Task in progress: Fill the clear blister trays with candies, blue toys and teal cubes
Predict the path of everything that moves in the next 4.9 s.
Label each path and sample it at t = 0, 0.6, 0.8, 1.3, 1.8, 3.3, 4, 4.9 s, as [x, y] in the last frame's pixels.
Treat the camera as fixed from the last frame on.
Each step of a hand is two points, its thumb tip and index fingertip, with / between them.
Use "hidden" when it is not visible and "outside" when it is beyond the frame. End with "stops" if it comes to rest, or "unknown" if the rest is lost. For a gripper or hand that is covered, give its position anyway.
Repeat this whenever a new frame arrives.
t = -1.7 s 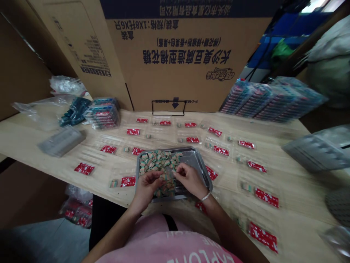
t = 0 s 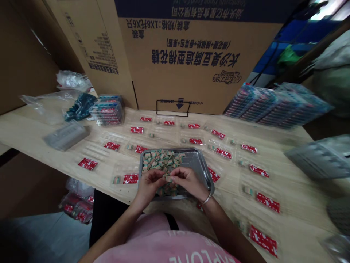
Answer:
small stack of teal cubes: [168, 178] [150, 174] [135, 172] [123, 130] hidden [129, 129] stops
left hand: [168, 179]/[164, 176] [156, 178]/[152, 170] [143, 176]/[138, 168] [111, 170]/[110, 165] [112, 171]/[110, 168] [165, 174]/[165, 174] [166, 178]/[163, 175] [170, 180]/[168, 177]
right hand: [171, 178]/[170, 177] [158, 178]/[152, 177] [145, 175]/[142, 177] [124, 130]/[124, 130] unknown

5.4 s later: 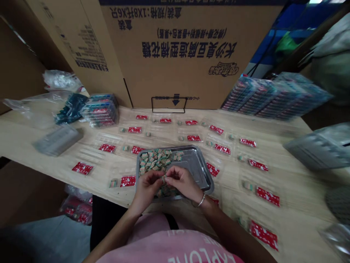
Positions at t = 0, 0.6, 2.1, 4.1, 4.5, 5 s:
small stack of teal cubes: [164, 178] [160, 176] [160, 177] [131, 117] stops
left hand: [166, 180]/[164, 176] [164, 179]/[160, 175] [163, 179]/[160, 176] [101, 173]/[99, 168] [141, 166]/[143, 168] [175, 167]/[173, 169]
right hand: [163, 179]/[166, 178] [176, 161]/[175, 164] [173, 173]/[169, 174] [123, 114]/[126, 113] [181, 152]/[180, 155] [185, 165]/[181, 164]

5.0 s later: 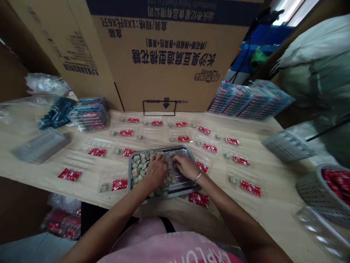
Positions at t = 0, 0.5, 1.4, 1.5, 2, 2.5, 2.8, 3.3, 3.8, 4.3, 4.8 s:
small stack of teal cubes: hidden [172, 162] [171, 162] [169, 164] [164, 166] [166, 170] [164, 167] [159, 170] [112, 174] [59, 150] [55, 152]
left hand: [166, 167]/[165, 169] [164, 166]/[168, 168] [168, 167]/[165, 164] [169, 170]/[164, 167] [165, 171]/[161, 167] [168, 175]/[167, 171] [165, 175]/[162, 168] [161, 173]/[160, 170] [135, 177]/[129, 168] [83, 181]/[76, 176] [79, 185]/[73, 181]
right hand: [176, 164]/[172, 164] [172, 166]/[170, 166] [167, 166]/[167, 167] [167, 166]/[166, 167] [173, 155]/[172, 156] [166, 173]/[165, 173] [172, 157]/[171, 156] [162, 173]/[161, 176] [137, 177]/[134, 180] [88, 150]/[86, 150] [82, 150]/[82, 152]

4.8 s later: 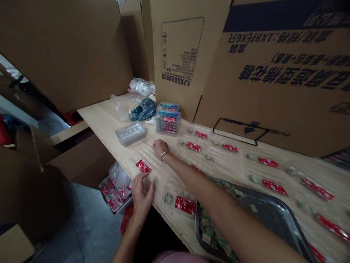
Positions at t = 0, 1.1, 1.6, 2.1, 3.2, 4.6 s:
small stack of teal cubes: [153, 147] hidden hidden hidden [160, 142] [160, 142]
left hand: [153, 181]/[149, 174] [166, 152]/[161, 145] [167, 150]/[163, 148] [172, 149]/[163, 146] [265, 243]/[254, 239] [272, 246]/[259, 233]
right hand: [155, 146]/[153, 147] [292, 233]/[282, 226] [275, 219]/[266, 217] [264, 238]/[264, 236] [261, 211]/[258, 212] [263, 243]/[259, 241]

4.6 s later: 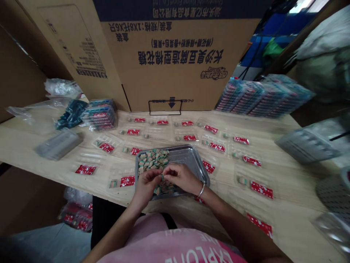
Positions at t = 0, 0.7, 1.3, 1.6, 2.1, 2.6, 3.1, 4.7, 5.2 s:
metal tray of teal cubes: [171, 171] [171, 171] [171, 171] [171, 171] [171, 171] [171, 171] [171, 171] [165, 174] [169, 168]
small stack of teal cubes: [162, 176] [164, 177] [164, 178] [164, 176] [165, 177] [141, 177] [94, 183] [76, 167] [76, 167]
left hand: [165, 176]/[164, 173] [165, 179]/[163, 174] [168, 181]/[166, 176] [166, 179]/[164, 173] [164, 178]/[162, 174] [140, 182]/[140, 175] [86, 187]/[83, 182] unknown
right hand: [165, 178]/[163, 178] [179, 177]/[178, 176] [167, 177]/[167, 177] [176, 177]/[173, 175] [168, 177]/[170, 177] [143, 180]/[142, 181] [94, 184]/[93, 183] [202, 164]/[201, 164] [196, 162]/[198, 161]

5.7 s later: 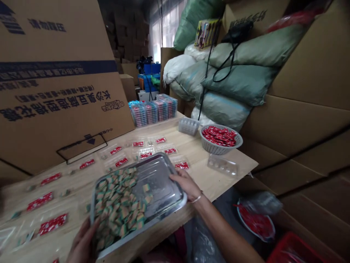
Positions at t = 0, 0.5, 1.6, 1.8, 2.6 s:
metal tray of teal cubes: [138, 201] [177, 186] [210, 135] hidden hidden
left hand: [108, 218]/[104, 208] [146, 189]/[141, 183] [94, 216]/[104, 227] [100, 197]/[122, 188] unknown
right hand: [167, 177]/[168, 174] [224, 147]/[219, 151] unknown

